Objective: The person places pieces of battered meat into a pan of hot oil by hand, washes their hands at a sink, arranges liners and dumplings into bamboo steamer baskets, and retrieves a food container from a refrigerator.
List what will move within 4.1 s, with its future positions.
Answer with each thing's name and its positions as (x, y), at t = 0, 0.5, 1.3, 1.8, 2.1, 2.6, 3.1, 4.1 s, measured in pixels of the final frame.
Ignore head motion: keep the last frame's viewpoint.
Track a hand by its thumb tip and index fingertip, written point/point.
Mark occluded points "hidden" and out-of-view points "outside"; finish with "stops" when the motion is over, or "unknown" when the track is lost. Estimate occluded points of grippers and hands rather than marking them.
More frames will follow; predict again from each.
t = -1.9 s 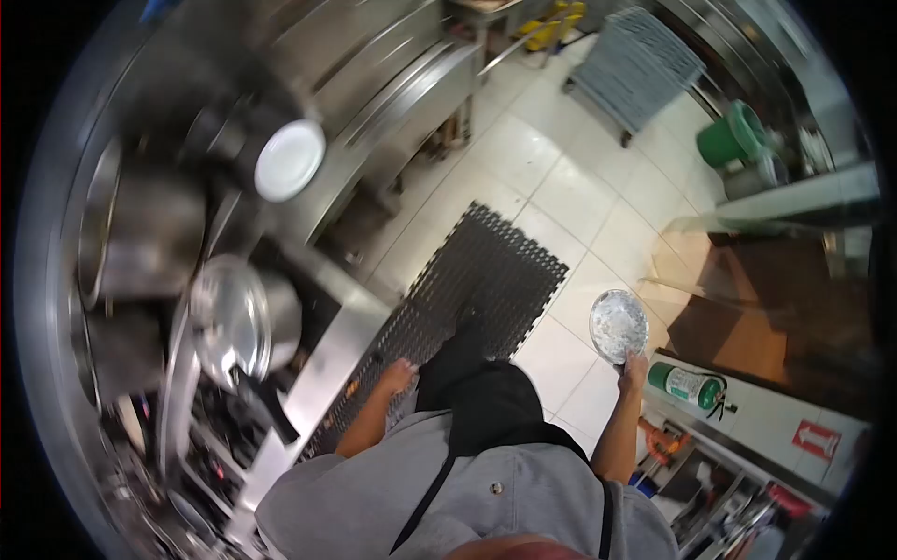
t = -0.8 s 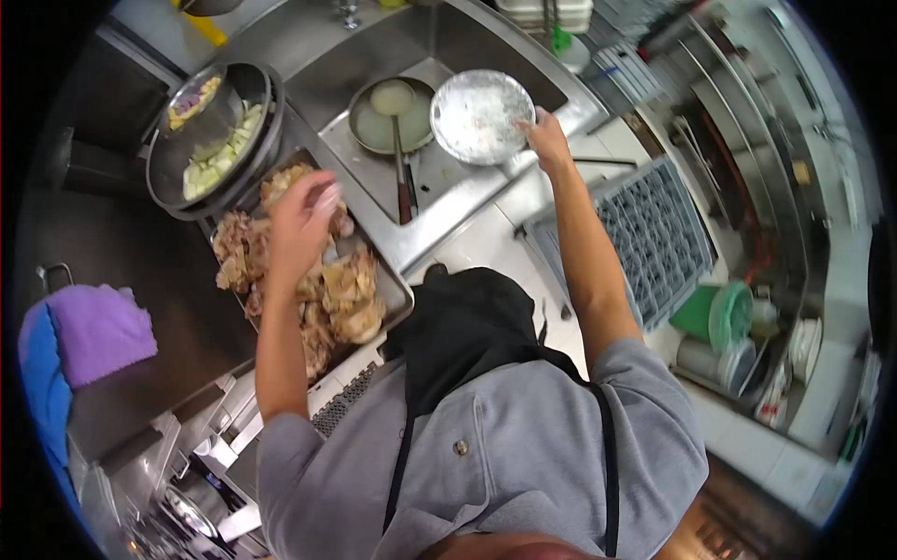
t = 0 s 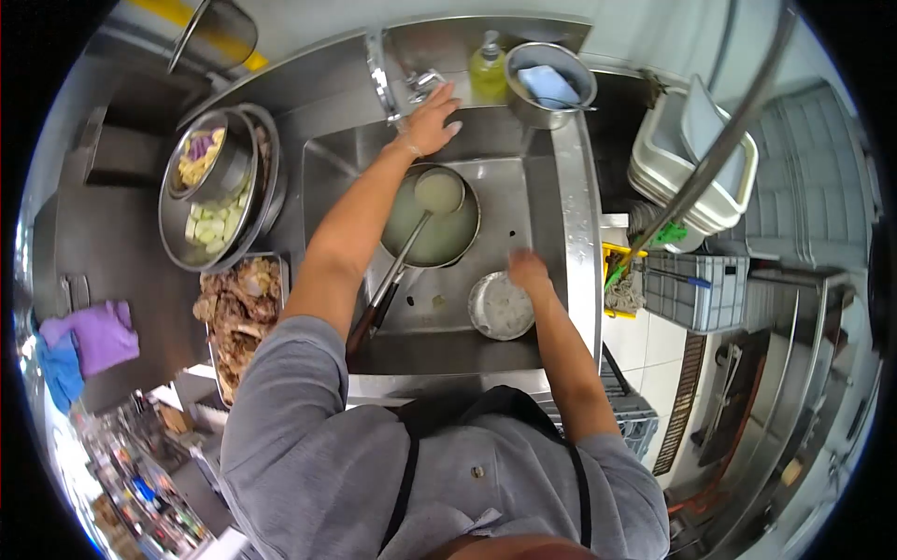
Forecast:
left hand: (453, 129)/(455, 98) (408, 157)/(439, 156) (401, 150)/(434, 151) (451, 173)/(455, 179) (414, 144)/(440, 148) (416, 147)/(427, 157) (430, 153)/(443, 162) (254, 458)/(255, 461)
right hand: (510, 265)/(512, 255) (422, 137)/(423, 144) (414, 165)/(411, 166) (432, 201)/(433, 194) (420, 152)/(415, 154) (400, 190)/(411, 171) (416, 204)/(411, 192) (428, 120)/(425, 128)

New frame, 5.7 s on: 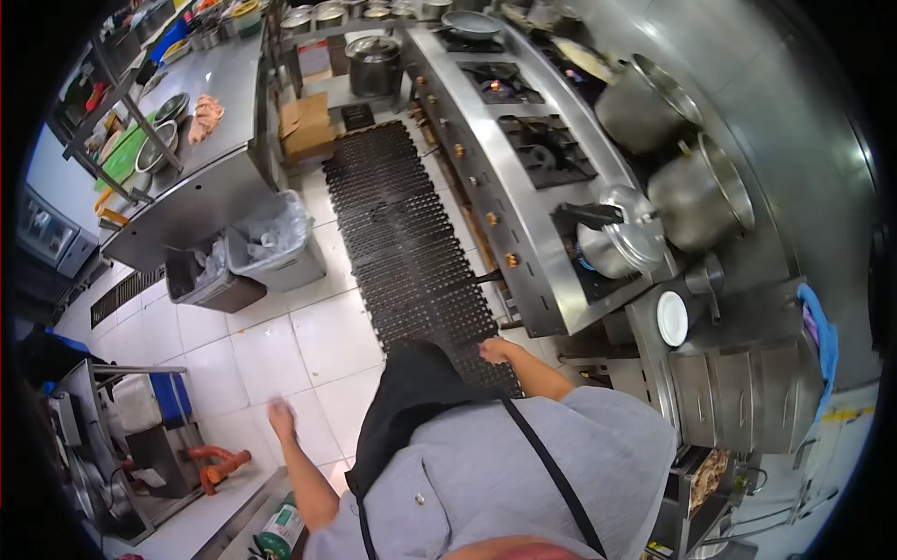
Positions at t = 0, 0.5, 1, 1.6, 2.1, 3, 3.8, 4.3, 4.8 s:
green container lid: (123, 157) (123, 157) (123, 157) (123, 157) (119, 152) (145, 101) (153, 101) (150, 101) (144, 100)
clear plastic food container: hidden (128, 162) (128, 162) (128, 162) (121, 157) (143, 104) (152, 103) stops
left hand: (279, 400)/(282, 398) (205, 143)/(203, 130) (190, 170)/(191, 149) (94, 176)/(94, 178) (102, 158)/(108, 161) (126, 104)/(131, 103) (140, 98)/(141, 97) (133, 95)/(133, 94) (124, 126)/(125, 119)
right hand: (486, 357)/(485, 359) (372, 244)/(369, 243) (252, 268)/(260, 264) (79, 207)/(82, 206) (96, 168)/(99, 168) unknown

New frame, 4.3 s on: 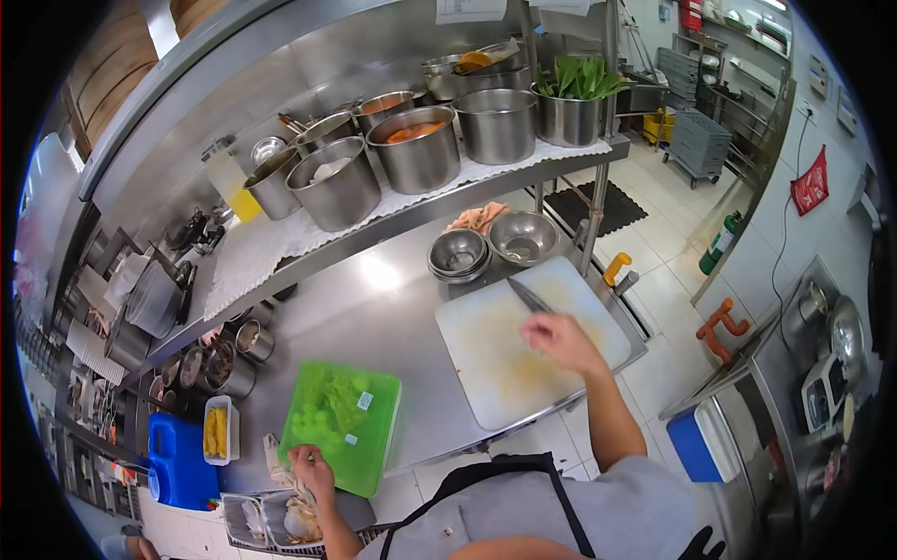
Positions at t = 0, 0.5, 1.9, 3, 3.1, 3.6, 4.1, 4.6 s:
green container lid: (341, 424) (340, 424) (304, 397) stops
clear plastic food container: (343, 428) (343, 428) (309, 403) stops
darker bamboo steamer basket: hidden hidden hidden outside hidden (355, 415) (397, 344) (390, 343)
bamboo steamer basket: hidden hidden outside outside outside (380, 435) (381, 400) (373, 402)
left hand: (315, 453)/(314, 451) (391, 467)/(376, 460) (387, 484)/(380, 472) (352, 488)/(339, 479) (344, 491)/(332, 482) (323, 454)/(310, 448) (408, 428)/(378, 400) (412, 411)/(387, 393)
right hand: (526, 336)/(526, 334) (561, 350)/(561, 347) (533, 436)/(523, 418) unknown

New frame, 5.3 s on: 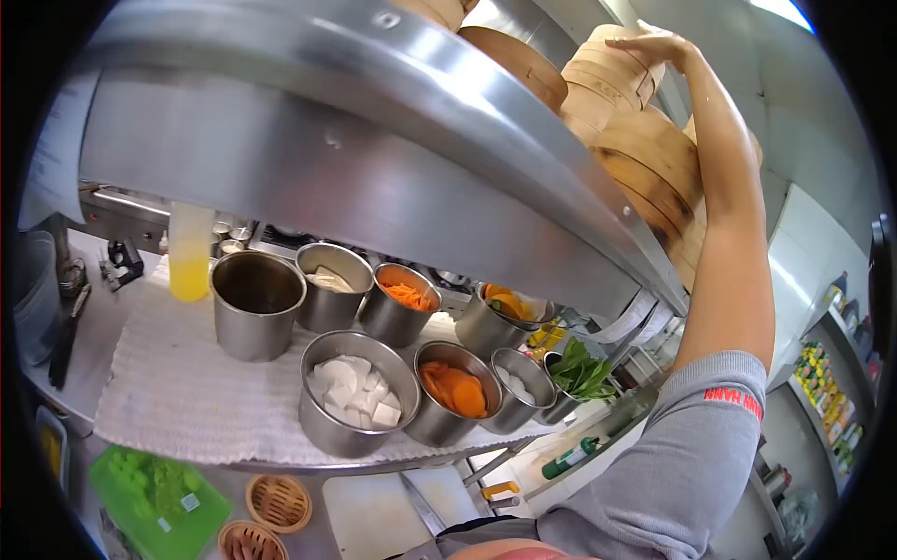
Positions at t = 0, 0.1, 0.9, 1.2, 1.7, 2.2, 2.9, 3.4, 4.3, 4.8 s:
bamboo steamer basket: (610, 78) (606, 75) (692, 483) (310, 553) (288, 504) (288, 504) (288, 504) (274, 523) (249, 536) (249, 536)
pale bamboo steamer basket: (624, 50) (616, 45) (696, 515) (303, 534) outside stops
bamboo steamer basket: (596, 109) (596, 109) hidden hidden hidden hidden hidden (433, 475) (296, 475) (293, 477)
left hand: outside/(267, 539) outside/(267, 539) outside/(269, 556) outside/(244, 557) outside/(260, 555) unknown
right hand: (610, 44)/(633, 19) (620, 54)/(633, 37) (617, 543)/(622, 476) outside outside unknown

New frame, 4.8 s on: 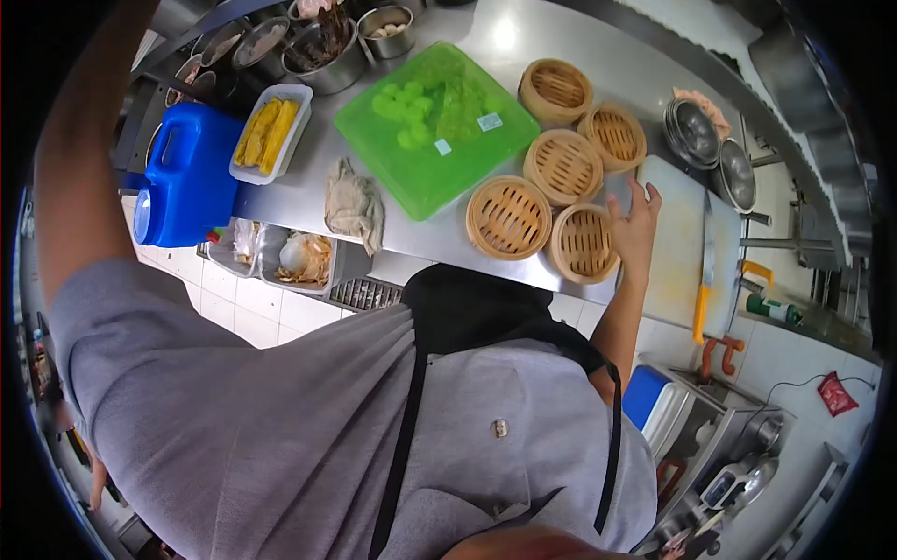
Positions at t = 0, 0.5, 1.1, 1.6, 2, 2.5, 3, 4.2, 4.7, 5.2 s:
light gray perforated liner: hidden hidden (550, 192) (566, 168) stops
perforated metal liner: hidden hidden hidden hidden (534, 206) (505, 221) stops
perforated metal liner: hidden hidden hidden hidden hidden (538, 116) (536, 96) (557, 88) stops
dark perforated metal liner: hidden hidden (489, 243) (475, 268) (464, 249) (467, 222) (576, 164) (613, 134) stops

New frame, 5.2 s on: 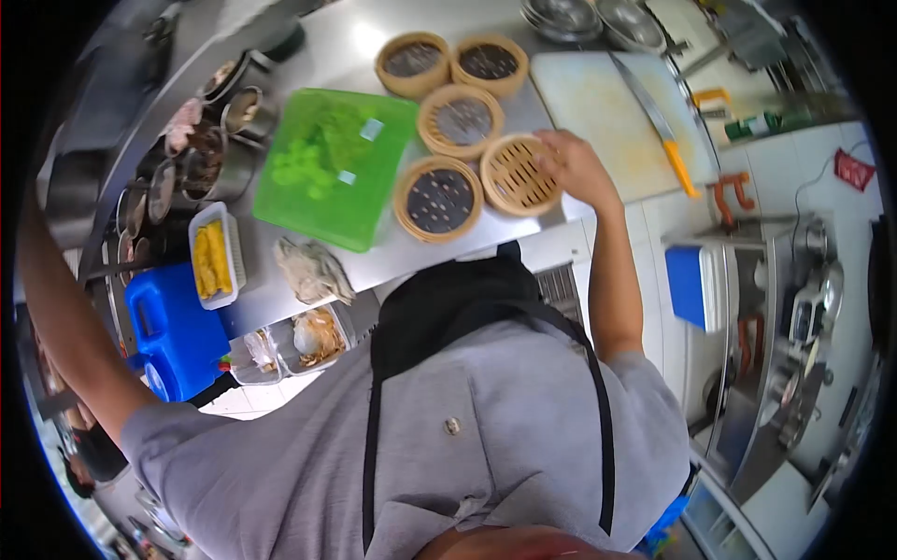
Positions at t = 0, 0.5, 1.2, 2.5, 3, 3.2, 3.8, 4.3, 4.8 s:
green container lid: (335, 165) (335, 165) (329, 168) (610, 116) stops
shiny perforated metal liner: hidden (526, 176) hidden (508, 175) stops
clump of pink dumplings: hidden hidden hidden (329, 141) (329, 180) (334, 180) (372, 151) (412, 158) (422, 195)
right hand: (541, 154)/(537, 136) (591, 144)/(587, 136) (384, 116)/(393, 103) (607, 103)/(618, 85) (330, 191)/(317, 166) (338, 185)/(326, 149) (359, 117)/(372, 121) (411, 158)/(406, 142) (438, 191)/(407, 173)

